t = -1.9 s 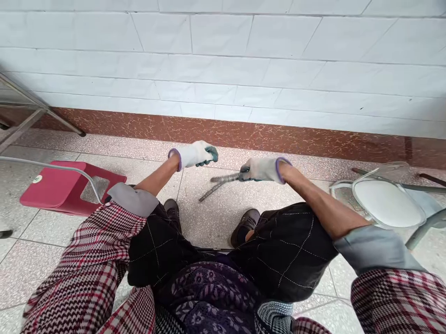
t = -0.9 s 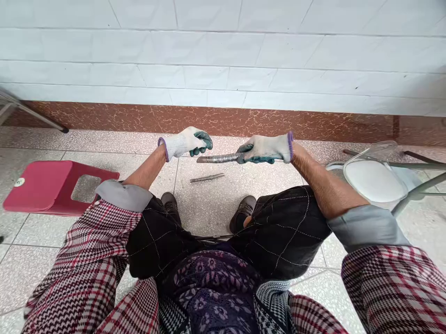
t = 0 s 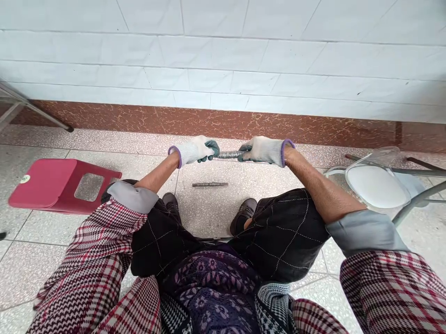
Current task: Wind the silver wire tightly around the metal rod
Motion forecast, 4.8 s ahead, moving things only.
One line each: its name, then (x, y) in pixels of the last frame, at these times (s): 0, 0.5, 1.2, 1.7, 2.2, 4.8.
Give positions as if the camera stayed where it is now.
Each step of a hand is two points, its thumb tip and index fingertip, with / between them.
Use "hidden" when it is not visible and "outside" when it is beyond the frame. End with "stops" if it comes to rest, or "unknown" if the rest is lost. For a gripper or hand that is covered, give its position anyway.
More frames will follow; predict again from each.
wire-wrapped metal rod: (237, 155) (236, 126) (240, 139) (238, 162) hidden hidden
thin stick of silver wire: (210, 185) (210, 184) (208, 188) (210, 185) (207, 188) (202, 191)
left hand: (214, 156)/(221, 156) (218, 145)/(225, 145) (216, 149)/(224, 147) (217, 154)/(221, 153) (221, 141)/(221, 142) (218, 159)/(224, 158)
right hand: (237, 157)/(240, 155) (238, 138)/(238, 141) (239, 150)/(239, 148) (244, 168)/(244, 165) unknown

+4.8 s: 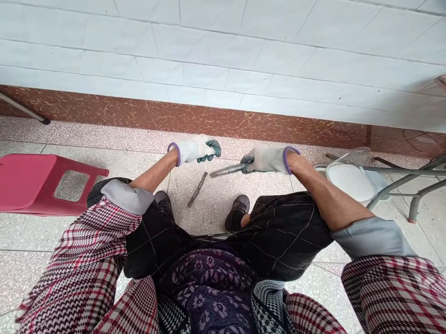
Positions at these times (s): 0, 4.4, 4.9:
wire-wrapped metal rod: hidden (248, 117) (244, 143)
thin stick of silver wire: (197, 189) (204, 182) (206, 185)
left hand: (213, 157)/(219, 156) (224, 152)/(233, 152) (221, 160)/(227, 159)

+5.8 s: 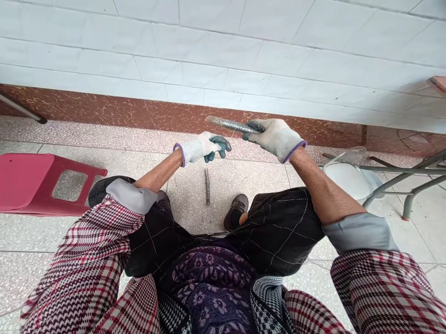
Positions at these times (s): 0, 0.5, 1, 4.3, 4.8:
wire-wrapped metal rod: (244, 129) (241, 144) (237, 160) hidden (247, 124)
left hand: (224, 153)/(232, 151) (219, 154)/(225, 153) (221, 157)/(227, 157) (221, 157)/(224, 156) (222, 159)/(230, 160)

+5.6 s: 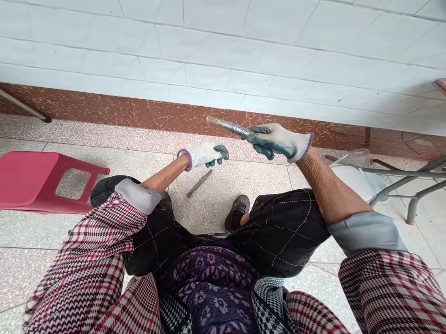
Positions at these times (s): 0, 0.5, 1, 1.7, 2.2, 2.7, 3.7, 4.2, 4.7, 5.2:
wire-wrapped metal rod: (245, 134) hidden hidden (236, 167) (245, 126) (243, 145) (248, 126) (241, 157) (245, 154) (247, 138)
thin stick of silver wire: (199, 183) (202, 184) (206, 186) (208, 186) (208, 184) (211, 180) (208, 174) (207, 173) (204, 174) (202, 174)
left hand: (222, 159)/(228, 160) (225, 161)/(230, 161) (222, 152)/(226, 153) (220, 151)/(226, 152) (225, 158)/(232, 157) (224, 156)/(230, 154) (224, 152)/(231, 153) (223, 156)/(228, 156) (224, 151)/(230, 153) (226, 154)/(233, 152)

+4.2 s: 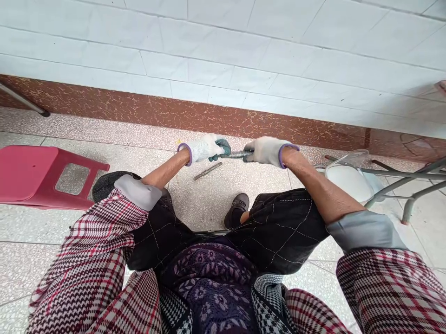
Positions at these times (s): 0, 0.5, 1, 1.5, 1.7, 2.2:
wire-wrapped metal rod: (242, 155) (247, 152) (248, 137) (251, 142) (251, 127) (241, 165)
left hand: (224, 154)/(229, 154) (225, 149)/(231, 151) (227, 152)/(234, 150) (228, 145)/(235, 144) (232, 150)/(241, 148) (222, 147)/(228, 147)
right hand: (241, 162)/(237, 158) (248, 164)/(244, 161) (249, 145)/(249, 143) (251, 150)/(254, 148) (248, 137)/(250, 137) (244, 172)/(245, 168)

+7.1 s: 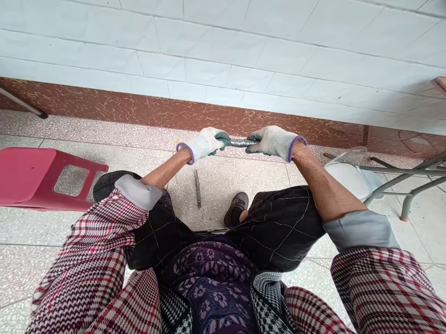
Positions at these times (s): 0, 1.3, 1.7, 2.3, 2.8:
wire-wrapped metal rod: (247, 143) (252, 132) (245, 150) (245, 150) (253, 121)
thin stick of silver wire: (198, 188) (208, 188) (209, 185) stops
left hand: (223, 147)/(230, 146) (230, 152)/(235, 152) (230, 154)/(232, 154) (222, 148)/(227, 147) (237, 152)/(238, 151)
right hand: (246, 154)/(244, 149) (246, 146)/(248, 143) (242, 159)/(242, 153) (250, 157)/(249, 152) (247, 136)/(246, 134)

